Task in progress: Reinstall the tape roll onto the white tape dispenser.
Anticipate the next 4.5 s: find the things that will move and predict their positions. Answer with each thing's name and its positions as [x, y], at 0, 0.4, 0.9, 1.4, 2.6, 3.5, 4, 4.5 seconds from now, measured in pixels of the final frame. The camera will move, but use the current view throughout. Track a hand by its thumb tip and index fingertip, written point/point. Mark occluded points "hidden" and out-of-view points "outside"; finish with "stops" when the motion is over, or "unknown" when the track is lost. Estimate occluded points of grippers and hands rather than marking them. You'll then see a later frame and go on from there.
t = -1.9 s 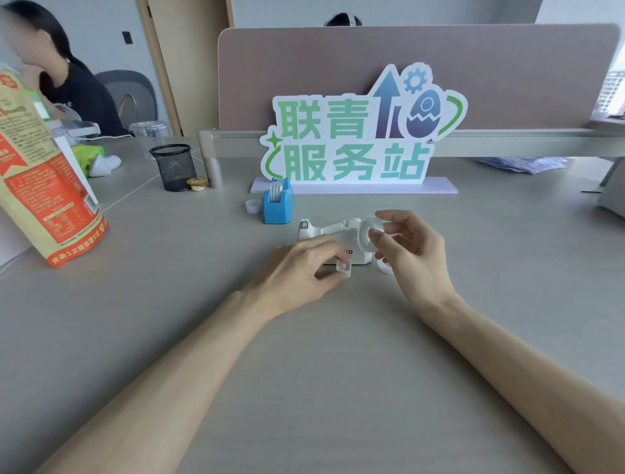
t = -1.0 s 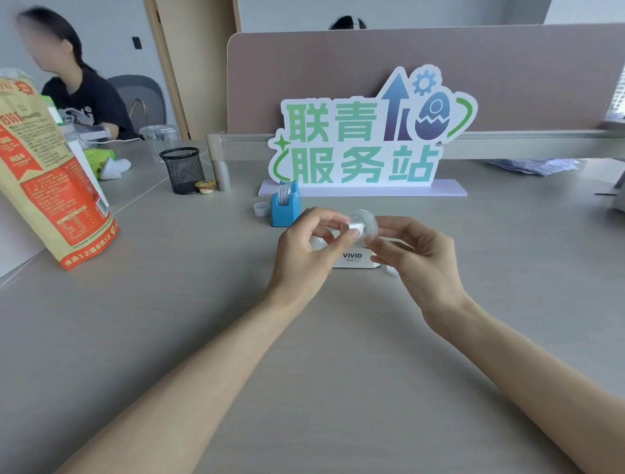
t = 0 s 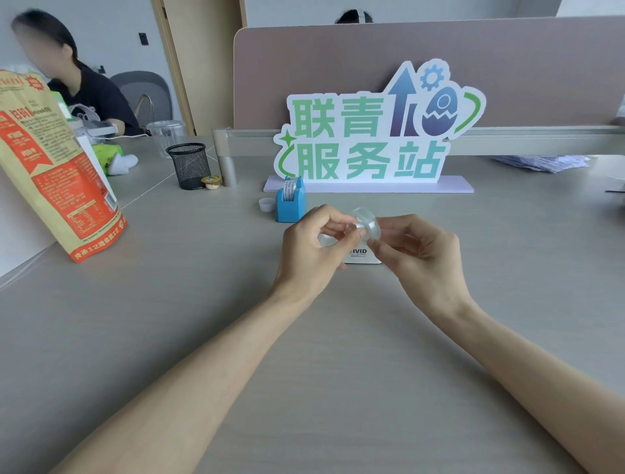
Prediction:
left hand: [360, 230]/[355, 228] [358, 228]/[353, 227] [358, 225]/[356, 220] [364, 224]/[352, 202] [364, 242]/[359, 233] stops

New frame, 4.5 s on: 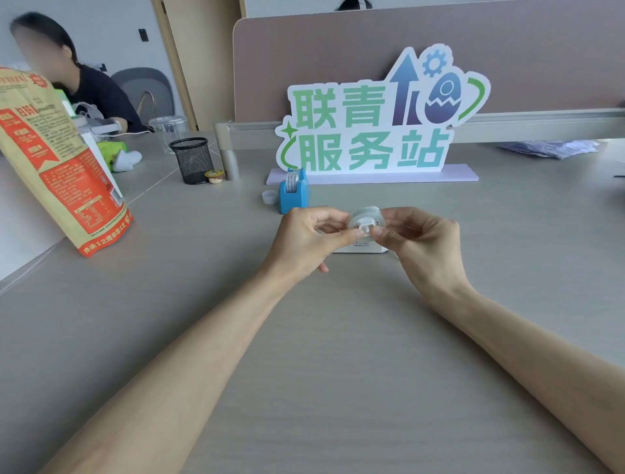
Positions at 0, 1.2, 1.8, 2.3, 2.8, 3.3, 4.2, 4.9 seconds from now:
clear tape roll: [366, 223] [370, 205] [372, 208] [366, 198] [363, 208] [361, 215] stops
small white tape spindle: [366, 226] [372, 202] [368, 201] [365, 201] [362, 210] [361, 217] [361, 220] hidden
left hand: [363, 229]/[360, 222] [361, 211]/[357, 196] [346, 206]/[351, 208] [340, 194]/[340, 198] [342, 196]/[340, 203] [343, 202]/[341, 207] [334, 205]/[335, 207] [291, 202]/[296, 205]
right hand: [372, 228]/[377, 216] [386, 213]/[378, 195] [377, 217]/[380, 200] [383, 201]/[381, 182] [381, 208]/[374, 187] [383, 213]/[367, 195] [356, 224]/[364, 195] [364, 220]/[365, 207]

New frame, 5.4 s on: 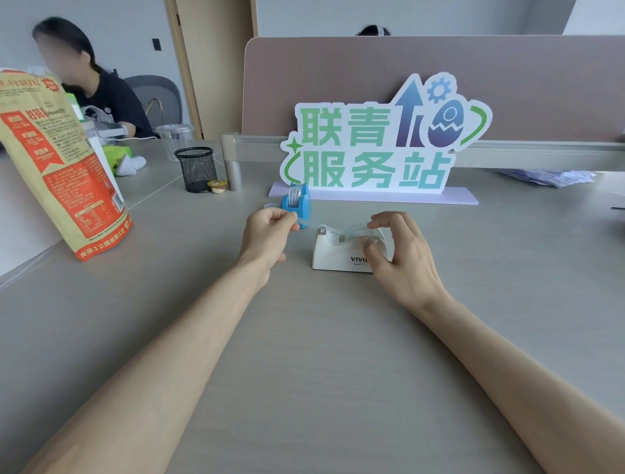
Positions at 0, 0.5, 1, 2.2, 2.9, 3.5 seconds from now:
clear tape roll: [363, 237] [362, 236] [363, 236] [358, 239] [350, 232] [347, 205]
white tape dispenser: [348, 251] [348, 251] [348, 251] [349, 256] [349, 246] [347, 216]
left hand: [291, 214]/[297, 220] [289, 216]/[295, 220] [295, 233]/[295, 238] [321, 255]/[310, 245] [341, 265]/[336, 241] [337, 229]/[332, 228]
right hand: [369, 241]/[371, 228] [367, 241]/[372, 222] [366, 245]/[372, 218] [360, 250]/[374, 217] [355, 254]/[361, 235] [352, 221]/[361, 213]

